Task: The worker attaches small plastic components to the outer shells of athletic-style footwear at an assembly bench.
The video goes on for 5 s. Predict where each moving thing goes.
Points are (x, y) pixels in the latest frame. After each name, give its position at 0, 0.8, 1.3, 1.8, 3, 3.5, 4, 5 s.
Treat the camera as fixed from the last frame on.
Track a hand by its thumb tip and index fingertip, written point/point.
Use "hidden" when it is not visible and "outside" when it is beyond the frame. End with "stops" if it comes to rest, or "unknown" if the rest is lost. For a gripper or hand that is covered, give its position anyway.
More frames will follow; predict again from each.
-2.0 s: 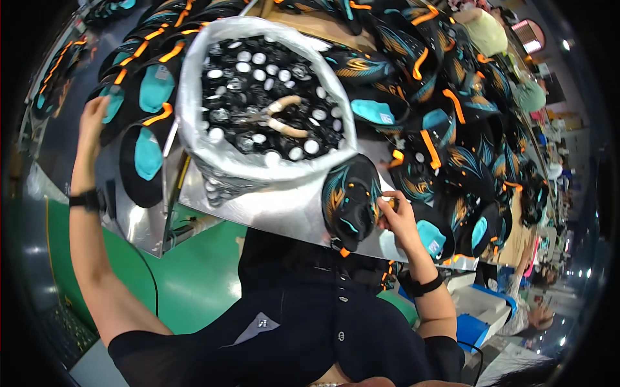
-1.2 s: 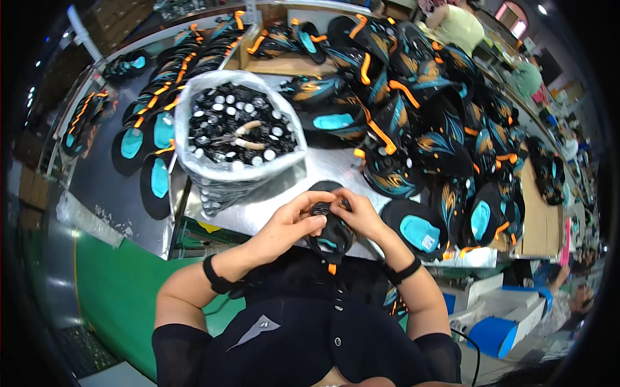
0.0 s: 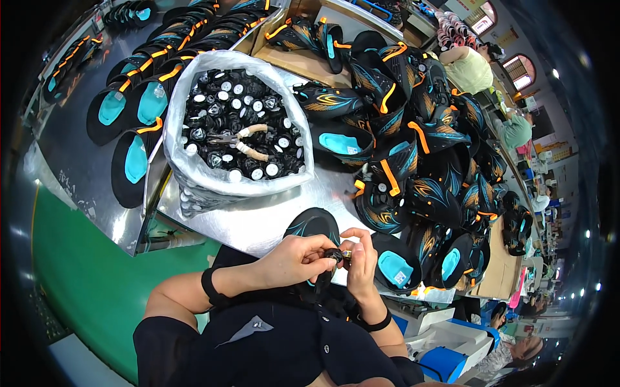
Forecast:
small lighter with metal tip: (347, 257) (348, 251) (368, 276) (340, 264) (341, 283) (388, 255) (376, 244) (354, 226)
black water shoe with teal insole: (312, 242) (311, 243) (337, 253) (327, 247) (324, 251) (341, 268) (132, 161) (110, 188)
black water shoe with teal insole: (395, 265) (395, 265) (395, 265) (395, 265) (395, 265) (395, 265) (390, 263) (287, 233)
left hand: (332, 265)/(336, 258) (331, 260)/(336, 259) (328, 232)/(331, 229) (332, 218)/(335, 217) (331, 268)/(330, 261) (329, 287)/(354, 257) (122, 154)/(127, 130) (112, 166)/(115, 159)
right hand: (359, 241)/(344, 235) (358, 246)/(344, 237) (349, 267)/(353, 259) (331, 262)/(332, 251) (334, 279)/(341, 269) (356, 249)/(360, 239) (395, 289)/(403, 274) (346, 227)/(349, 213)

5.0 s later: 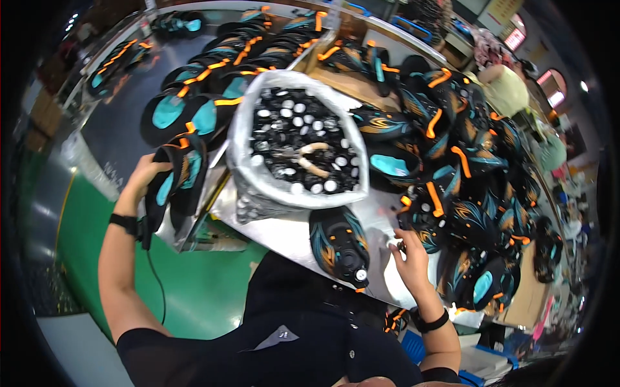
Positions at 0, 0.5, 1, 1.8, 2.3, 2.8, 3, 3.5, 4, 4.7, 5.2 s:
small lighter with metal tip: (401, 247) (426, 244) (453, 240) (388, 272) (393, 270) (385, 269) (385, 269) (385, 268) (390, 282) (368, 270) (369, 298)
black water shoe with teal insole: (167, 184) (225, 140) (206, 153) stops
black water shoe with teal insole: (339, 246) (339, 246) (339, 246) (348, 266) (347, 257) (342, 253) (342, 253) (342, 252) (345, 259) stops
black water shoe with teal insole: (392, 165) (400, 169) (411, 233) (399, 266) stops
left hand: (172, 163)/(175, 158) (218, 124)/(222, 108) (205, 155)/(213, 122) (373, 267)/(380, 258) (367, 258)/(373, 260) (370, 276)/(371, 265) (370, 276)/(371, 267) (372, 275)/(367, 271) (368, 245)/(372, 249) (368, 242)/(371, 240) (344, 252)/(352, 248)
right hand: (393, 248)/(398, 234) (407, 194)/(406, 180) (439, 238)/(440, 233) (380, 277)/(383, 257) (396, 266)/(387, 255) (398, 255)/(387, 247) (397, 255)/(387, 248) (396, 254)/(386, 248) (374, 275)/(369, 274) (348, 269)/(345, 263) (365, 295)/(367, 279)

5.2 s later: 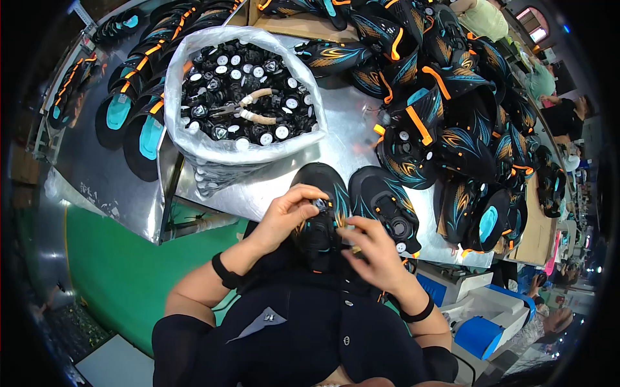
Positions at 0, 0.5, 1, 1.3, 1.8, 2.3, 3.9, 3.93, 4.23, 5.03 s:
small lighter with metal tip: (355, 252) (341, 247) (340, 237) (342, 230) (433, 221) (345, 87) (373, 208) stops
black water shoe with teal insole: (320, 213) (320, 214) (321, 208) (320, 210) (126, 191) (146, 159) stops
black water shoe with teal insole: (385, 208) (385, 208) (385, 208) (385, 208) (385, 208) (385, 208) (312, 203) stops
black water shoe with teal insole: (332, 55) (332, 55) (332, 55) (332, 55) (332, 55) (336, 55) (342, 119) stops
left hand: (314, 204)/(323, 198) (319, 213)/(327, 216) (325, 231)/(322, 216) (327, 245)/(326, 211) (114, 168)/(115, 155) (132, 153)/(120, 133) (343, 221)/(349, 225) (343, 221)/(349, 226) (345, 221)/(349, 228) (341, 220)/(344, 225)
right hand: (350, 249)/(346, 230) (336, 241)/(337, 233) (338, 231)/(335, 215) (335, 226)/(330, 210) (412, 215)/(420, 202) (340, 93)/(339, 67) (383, 186)/(367, 184) (382, 186)/(367, 184) (382, 187)/(367, 185) (383, 191)/(366, 189)

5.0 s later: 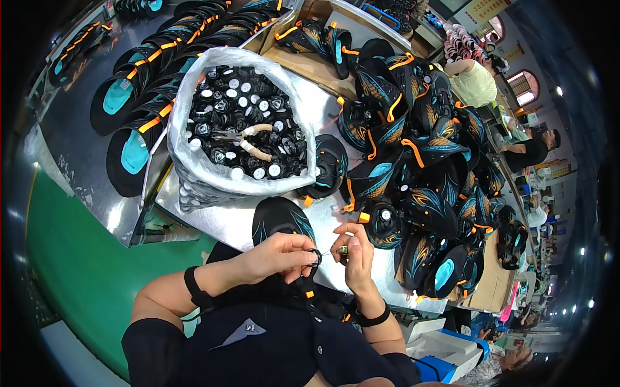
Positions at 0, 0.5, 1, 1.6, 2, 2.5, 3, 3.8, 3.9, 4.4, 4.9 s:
small lighter with metal tip: (344, 253) (343, 251) (347, 269) (317, 260) (337, 275) (335, 268) (334, 262) (325, 250) (324, 248) hidden hidden
black water shoe with teal insole: (284, 238) (283, 238) (313, 255) (318, 238) (321, 239) (323, 239) (321, 238) (133, 164) (126, 171) (122, 178) (122, 178)
black water shoe with teal insole: (327, 166) (327, 166) (327, 166) (327, 166) (327, 166) (327, 166) (327, 166) (325, 164) (311, 199) (309, 219) (295, 238)
left hand: (314, 257)/(315, 262) (316, 258)/(317, 263) (308, 231)/(313, 230) (310, 211)/(314, 210) (320, 243)/(324, 243) (324, 245)/(322, 241) (320, 261)/(322, 244) (120, 140)/(123, 127) (116, 145)/(117, 128) (193, 231)/(201, 215) (319, 261)/(329, 244)
right hand: (354, 236)/(338, 232) (354, 236)/(336, 230) (329, 264)/(327, 264) (305, 261)/(304, 253) (337, 273)/(333, 257) (327, 262)/(335, 256) (330, 258)/(328, 240) (316, 210)/(315, 193) (320, 244)/(315, 227) (359, 194)/(364, 181) (392, 212)/(383, 208)

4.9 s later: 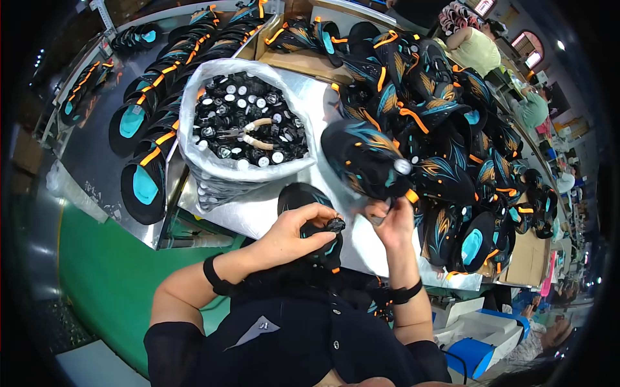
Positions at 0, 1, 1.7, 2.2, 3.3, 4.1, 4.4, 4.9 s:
small lighter with metal tip: hidden (359, 226) (353, 234) (352, 235) (331, 238) (338, 251) (337, 248) (347, 237)
black water shoe with teal insole: (310, 223) (296, 218) (297, 217) (297, 216) (312, 231) (316, 221) stops
black water shoe with teal insole: (368, 160) (336, 158) stops
left hand: (330, 239)/(339, 220) (325, 235)/(332, 230) (335, 245)/(331, 240) (336, 244)/(332, 236) (322, 206)/(325, 201) (315, 219)/(321, 220) (323, 233)/(322, 225) (320, 247)/(323, 212)
right hand: (403, 185)/(393, 181) (366, 217)/(353, 210) (360, 216)/(349, 213) (361, 218)/(349, 215) (313, 236)/(311, 231) (339, 244)/(333, 234) (336, 244)/(333, 233) (332, 228)/(333, 215)

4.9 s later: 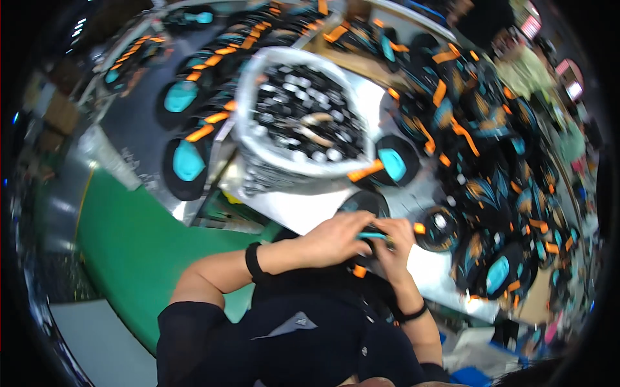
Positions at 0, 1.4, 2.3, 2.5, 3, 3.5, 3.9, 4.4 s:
small lighter with metal tip: (389, 246) (405, 254) (401, 251) (409, 252) (419, 228) (417, 232) stops
black water shoe with teal insole: (366, 229) (179, 112) stops
black water shoe with teal insole: (389, 163) (382, 213) (381, 228) (383, 225) (379, 219) stops
left hand: (362, 252)/(372, 218) (354, 236)/(364, 208) (391, 230)/(396, 222) (394, 228)/(400, 228) (397, 235)/(401, 249) (395, 235)/(398, 249) (391, 234)/(395, 245) (391, 235)/(397, 244)
right hand: (376, 235)/(380, 222) (392, 252)/(394, 241) (386, 251)/(409, 217) (400, 257)/(407, 233) (433, 211)/(417, 208) (429, 214)/(414, 211) (430, 218)/(414, 214) (430, 221)/(415, 214)

